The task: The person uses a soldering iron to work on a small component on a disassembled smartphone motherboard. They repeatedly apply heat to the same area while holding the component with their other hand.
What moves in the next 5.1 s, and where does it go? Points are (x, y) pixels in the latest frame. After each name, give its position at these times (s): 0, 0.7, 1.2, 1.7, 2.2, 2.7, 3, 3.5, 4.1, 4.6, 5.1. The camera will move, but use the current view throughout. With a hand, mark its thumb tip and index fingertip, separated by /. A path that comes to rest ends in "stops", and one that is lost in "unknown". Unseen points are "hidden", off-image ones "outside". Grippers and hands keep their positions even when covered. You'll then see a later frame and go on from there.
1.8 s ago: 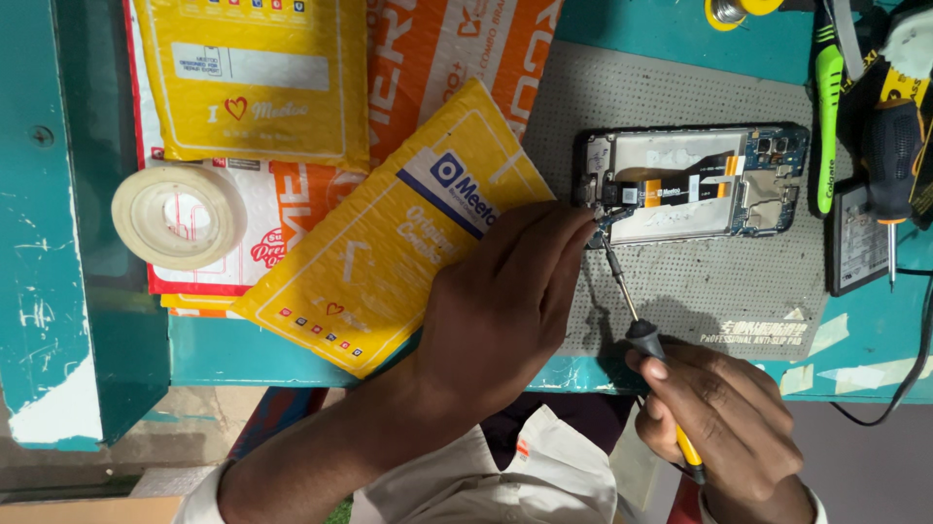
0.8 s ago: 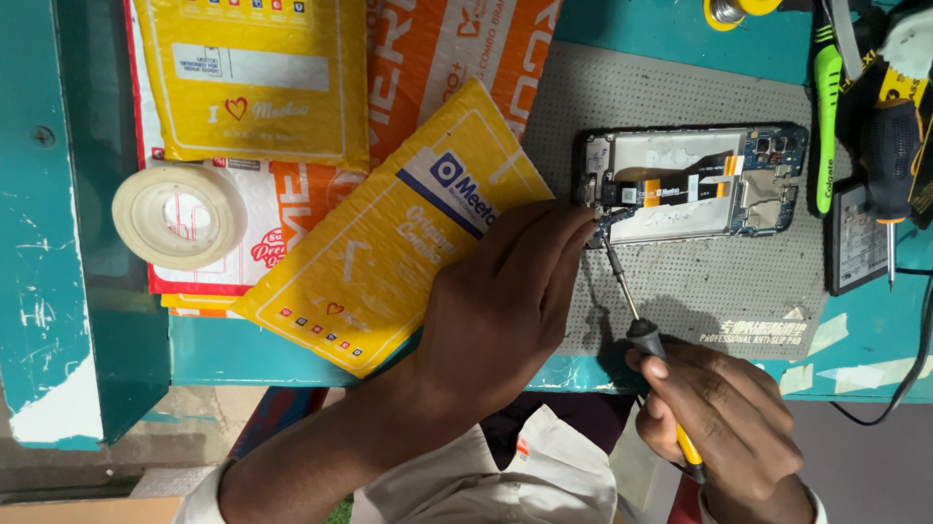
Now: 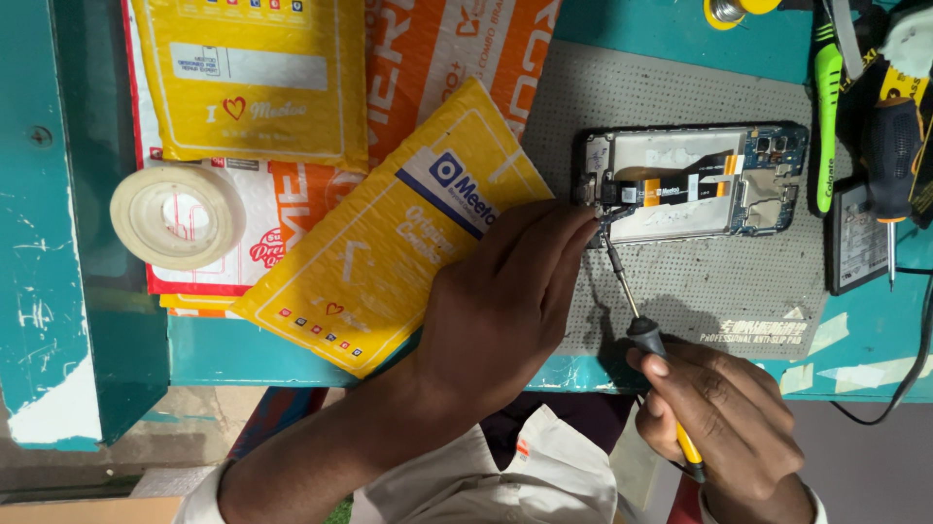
left hand: (587, 241)/(581, 214) (585, 245)/(584, 215) (583, 244)/(580, 213) (578, 236)/(577, 214) (581, 234)/(577, 214) (580, 234)/(578, 210) (581, 232)/(577, 212) (581, 232)/(578, 213) (606, 248)/(602, 230) (621, 255)/(617, 231) (617, 254)/(615, 229)
right hand: (669, 371)/(661, 346) (668, 368)/(659, 345) (666, 369)/(658, 345) (664, 371)/(656, 345) (654, 375)/(649, 353) (655, 372)/(651, 350) (652, 372)/(650, 350) (682, 371)/(676, 343) outside outside outside

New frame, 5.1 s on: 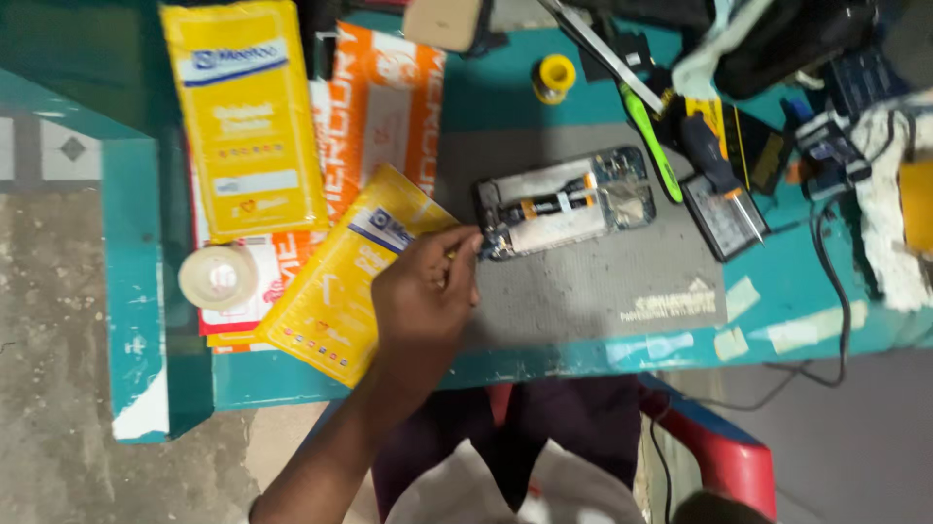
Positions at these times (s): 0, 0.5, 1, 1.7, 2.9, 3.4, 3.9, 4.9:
yellow-handled soldering iron: hidden (693, 281) (642, 202) (617, 166) (616, 167) (612, 163) stops
right hand: (878, 515)/(765, 402) (787, 415)/(689, 292) (649, 218)/(658, 187) (622, 183)/(629, 156) (619, 179)/(629, 157) stops

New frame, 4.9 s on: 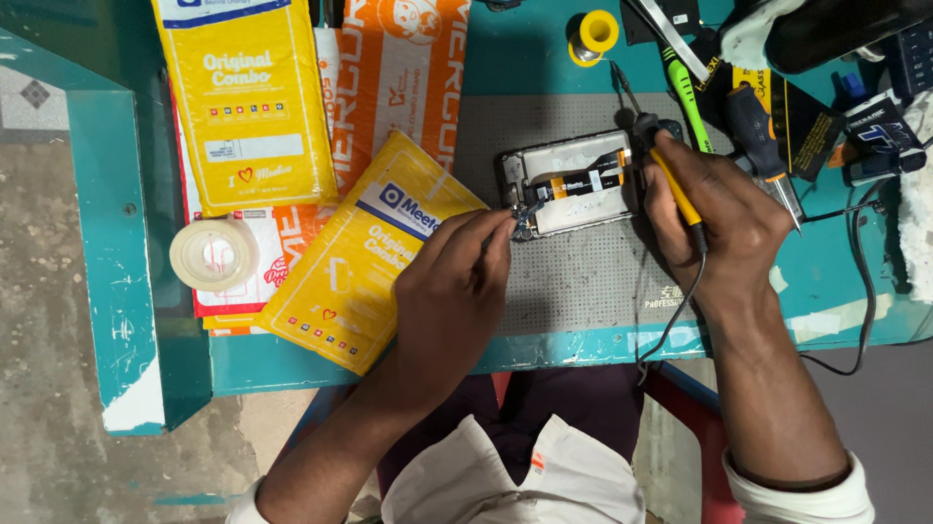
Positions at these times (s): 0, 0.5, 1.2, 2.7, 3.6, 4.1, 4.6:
yellow-handled soldering iron: (652, 144) (654, 144) (653, 145) (651, 146) (646, 152) (648, 151) (675, 185)
right hand: (651, 165)/(666, 137) (655, 166)/(670, 137) (652, 166)/(667, 138) (650, 166)/(665, 139) (646, 171)/(659, 145) (647, 172)/(661, 145) (679, 214)/(691, 184)

